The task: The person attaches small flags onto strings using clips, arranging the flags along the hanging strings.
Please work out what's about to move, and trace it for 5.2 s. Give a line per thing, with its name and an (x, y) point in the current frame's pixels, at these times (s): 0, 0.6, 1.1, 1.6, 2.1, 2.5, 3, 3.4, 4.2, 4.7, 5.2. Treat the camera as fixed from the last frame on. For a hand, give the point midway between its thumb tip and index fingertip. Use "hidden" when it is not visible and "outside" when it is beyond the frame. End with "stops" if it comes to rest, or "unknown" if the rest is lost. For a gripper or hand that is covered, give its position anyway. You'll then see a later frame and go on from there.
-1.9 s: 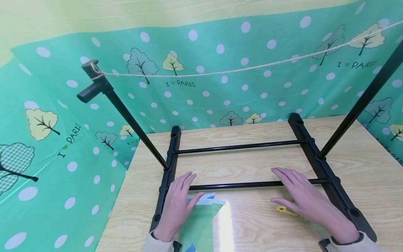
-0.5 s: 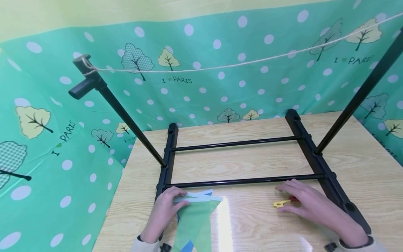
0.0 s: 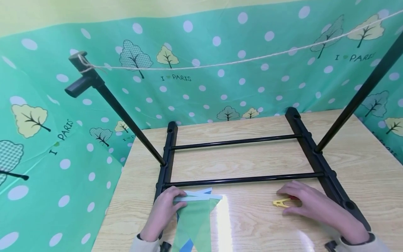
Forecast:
green triangular flag: (197, 213) (197, 213) (198, 213) (199, 216) (202, 212) (203, 210) (201, 206) (201, 200) (201, 193) (199, 190) (200, 180)
yellow clothespin: (281, 203) (281, 202) (282, 202) (281, 201) (279, 197) (279, 193) (277, 184) (273, 180) (264, 171) (255, 164) (247, 157)
left hand: (184, 202) (183, 202) (183, 205) (185, 207) (185, 206) (185, 201) (184, 197) (184, 192) (183, 183) (183, 178) (183, 171)
right hand: (278, 205) (282, 205) (283, 207) (283, 207) (281, 201) (279, 196) (275, 187) (274, 183) (264, 173) (254, 166) (246, 160)

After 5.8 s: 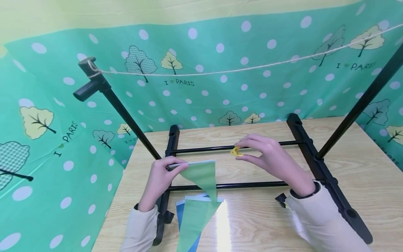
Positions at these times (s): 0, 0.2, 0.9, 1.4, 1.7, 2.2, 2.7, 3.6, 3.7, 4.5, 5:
green triangular flag: (202, 174) (202, 172) (197, 162) (195, 156) (194, 151) (193, 145) (193, 137) (187, 122) (186, 118) (185, 110) (183, 109)
yellow clothespin: (236, 152) (232, 149) (223, 136) (214, 127) (212, 118) (205, 105) (197, 97) (188, 81) (186, 78) (178, 70) (176, 75)
left hand: (184, 166) (183, 163) (179, 155) (176, 148) (175, 143) (173, 136) (171, 129) (162, 110) (161, 106) (158, 98) (156, 97)
right hand: (236, 155) (232, 152) (222, 138) (215, 130) (212, 121) (204, 107) (197, 98) (189, 78) (187, 74) (175, 67) (171, 72)

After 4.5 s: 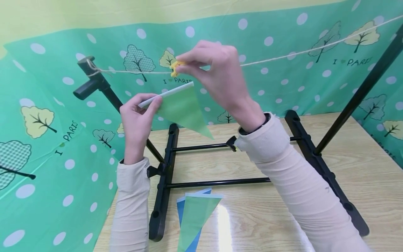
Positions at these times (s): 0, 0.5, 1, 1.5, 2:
yellow clothespin: (176, 68) (173, 73) (169, 78) (167, 82) (166, 83)
left hand: (156, 96) (155, 95) (154, 93) (152, 91) (151, 88)
right hand: (173, 65) (169, 70) (164, 76) (162, 79) (161, 80)

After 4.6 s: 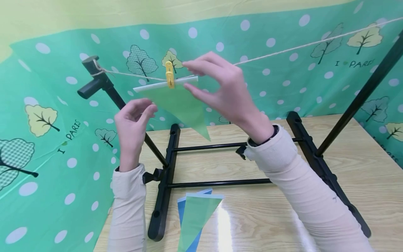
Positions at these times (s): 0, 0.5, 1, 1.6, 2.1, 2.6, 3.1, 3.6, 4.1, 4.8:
left hand: (151, 103) (152, 112) (154, 122) (158, 135) (161, 142) (165, 150) (170, 154) (173, 159) (177, 165) (181, 174)
right hand: (181, 74) (193, 86) (204, 98) (217, 108) (228, 118) (238, 125) (252, 132) (265, 143) (272, 152) (281, 164)

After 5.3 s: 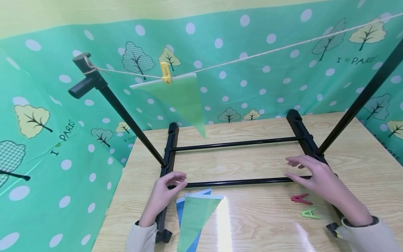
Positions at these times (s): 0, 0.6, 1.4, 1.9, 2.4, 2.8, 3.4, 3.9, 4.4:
green triangular flag: (197, 214) (197, 214) (197, 214) (198, 215) (199, 214) (200, 216) (205, 211) stops
left hand: (183, 181) (186, 189) (189, 196) (190, 199) stops
right hand: (286, 169) (292, 183) (296, 194) (297, 197) (298, 199) (300, 199) (301, 200) (301, 199) (299, 197)

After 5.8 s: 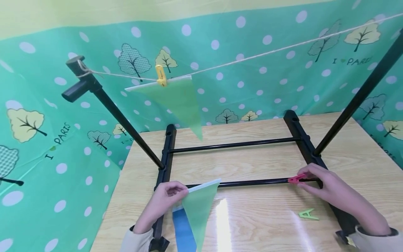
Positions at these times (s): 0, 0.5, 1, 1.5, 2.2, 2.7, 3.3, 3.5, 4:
green triangular flag: (200, 205) (202, 198) (205, 191) (208, 185) (214, 180) (218, 177) (224, 169) (226, 167) (231, 163)
red clothespin: (297, 179) (295, 174) (291, 171) (290, 168) (288, 162) (285, 154) (278, 144) (277, 142) (276, 130)
left hand: (185, 192) (187, 187) (190, 181) (194, 176) (200, 173) (205, 170) (211, 164) (212, 162) (216, 157)
right hand: (298, 183) (294, 176) (293, 173) (291, 168) (290, 164) (286, 159) (281, 148) (281, 146) (283, 135)

